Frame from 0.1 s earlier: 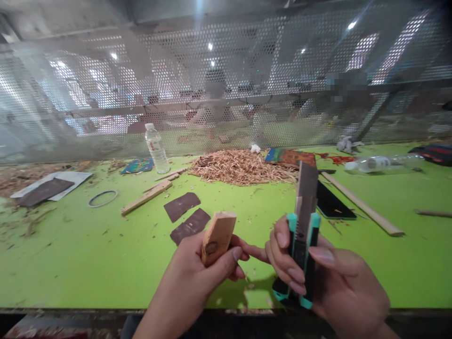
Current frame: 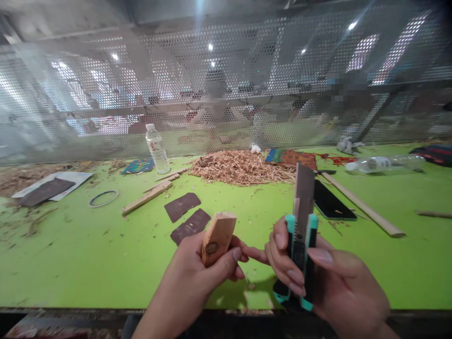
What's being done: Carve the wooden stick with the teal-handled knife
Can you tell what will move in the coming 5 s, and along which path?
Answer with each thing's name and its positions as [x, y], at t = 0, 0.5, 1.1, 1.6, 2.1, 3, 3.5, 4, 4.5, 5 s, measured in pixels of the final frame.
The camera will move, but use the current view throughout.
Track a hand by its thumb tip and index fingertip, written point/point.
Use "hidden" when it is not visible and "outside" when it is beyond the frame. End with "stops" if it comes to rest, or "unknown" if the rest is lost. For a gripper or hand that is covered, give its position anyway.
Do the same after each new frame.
teal and black utility knife: [302, 239] [300, 243] [300, 254] [301, 254] [301, 244] [296, 257] [298, 252] [290, 263] [281, 221] [262, 200]
knotted wooden stick: [214, 252] [215, 253] [226, 259] [227, 258] [215, 266] [223, 257] [223, 256] [217, 271] [216, 265] [220, 239]
left hand: [246, 248]/[243, 254] [246, 253]/[241, 256] [252, 269]/[242, 277] [256, 272]/[242, 288] [256, 255]/[238, 272] [250, 241]/[241, 269] [250, 241]/[242, 268] [240, 238]/[231, 253] [240, 236]/[230, 218] [253, 222]/[233, 218]
right hand: [310, 247]/[282, 248] [312, 251]/[284, 257] [302, 240]/[286, 253] [299, 237]/[287, 249] [291, 237]/[282, 245] [259, 253]/[273, 253] [264, 249]/[274, 247] [278, 254]/[282, 244] [253, 221]/[251, 218] [257, 208]/[248, 193]

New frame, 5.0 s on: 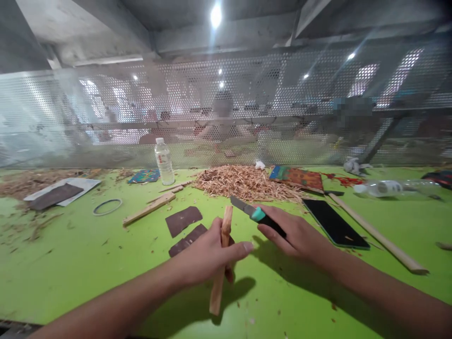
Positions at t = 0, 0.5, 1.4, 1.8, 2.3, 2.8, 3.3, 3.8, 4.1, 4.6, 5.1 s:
teal and black utility knife: [266, 219] [263, 240] [262, 255] [261, 237] [264, 237] [262, 253] [257, 250] [264, 232] [265, 232] [260, 249] [257, 250]
knotted wooden stick: [221, 260] [225, 254] [229, 251] [223, 254] [219, 257] [224, 259] [223, 258] [220, 255] [220, 254] [229, 252] [227, 247]
left hand: [256, 244]/[236, 236] [256, 239]/[244, 242] [259, 256]/[250, 240] [249, 236]/[243, 236] [252, 244]/[242, 237] [259, 258]/[248, 246] [257, 256]/[244, 239] [247, 235]/[242, 236] [242, 230]/[239, 231] [254, 249]/[242, 240] [254, 249]/[243, 241]
right hand: [261, 228]/[252, 211] [256, 248]/[254, 246] [251, 265]/[254, 263] [251, 239]/[252, 239] [256, 244]/[252, 244] [253, 263]/[255, 266] [252, 259]/[248, 254] [255, 234]/[258, 241] [253, 235]/[256, 241] [249, 259]/[253, 263] [249, 260]/[243, 253]

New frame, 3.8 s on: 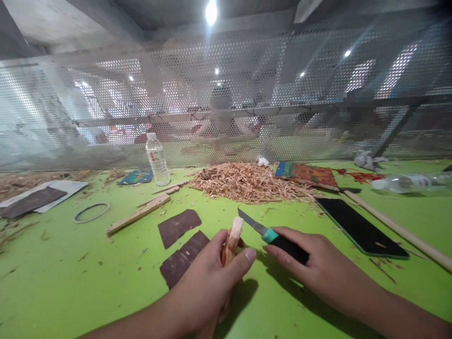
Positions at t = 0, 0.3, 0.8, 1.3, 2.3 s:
teal and black utility knife: [278, 241] [279, 242] [274, 266] [271, 266] [268, 267]
knotted wooden stick: [224, 276] [223, 273] [235, 271] [232, 265] [230, 260]
left hand: [259, 249]/[250, 248] [250, 242]/[245, 240] [270, 269]/[251, 253] [270, 270]/[252, 256] [272, 269]/[245, 243]
right hand: [266, 245]/[269, 252] [265, 247]/[268, 253] [261, 280]/[266, 284] [261, 280]/[252, 270] [263, 278]/[246, 255]

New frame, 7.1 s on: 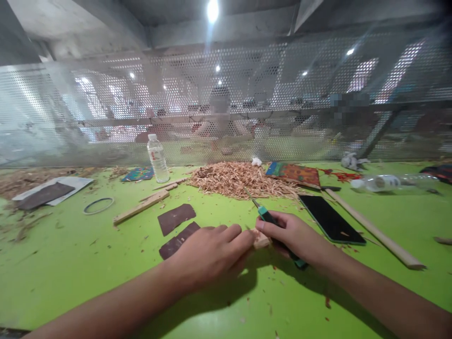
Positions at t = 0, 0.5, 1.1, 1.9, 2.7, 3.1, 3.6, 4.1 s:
teal and black utility knife: [275, 229] [275, 212] [263, 217] [257, 224] [264, 214] [261, 220] [252, 241] [252, 234]
knotted wooden stick: [242, 247] [228, 239] [223, 237] [220, 241] [222, 232] [216, 238] [223, 249] [220, 250]
left hand: [247, 251]/[245, 246] [249, 241]/[235, 243] [240, 226]/[233, 228] [245, 227]/[235, 231] [240, 218]/[238, 216] [244, 225]/[232, 221] [257, 244]/[232, 233] [250, 231]/[233, 232]
right hand: [250, 223]/[263, 232] [260, 209]/[255, 214] [255, 219]/[249, 219] [251, 231]/[245, 220] [257, 218]/[253, 214] [254, 226]/[249, 218] [247, 250]/[240, 240] [247, 242]/[240, 228]

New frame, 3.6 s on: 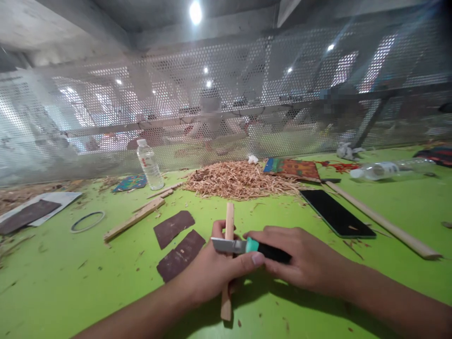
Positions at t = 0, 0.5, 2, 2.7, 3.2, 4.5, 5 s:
teal and black utility knife: [258, 248] [258, 240] [266, 223] [260, 249] [265, 218] [262, 244] [292, 189]
left hand: [265, 253]/[236, 241] [256, 238]/[237, 239] [255, 235]/[239, 233] [266, 254]/[242, 235] [251, 231]/[238, 240] [263, 250]/[240, 237] [263, 247]/[239, 238]
right hand: [255, 260]/[246, 248] [254, 250]/[244, 233] [261, 230]/[257, 218] [259, 257]/[250, 244] [260, 223]/[257, 217] [260, 253]/[250, 234] [284, 192]/[286, 191]

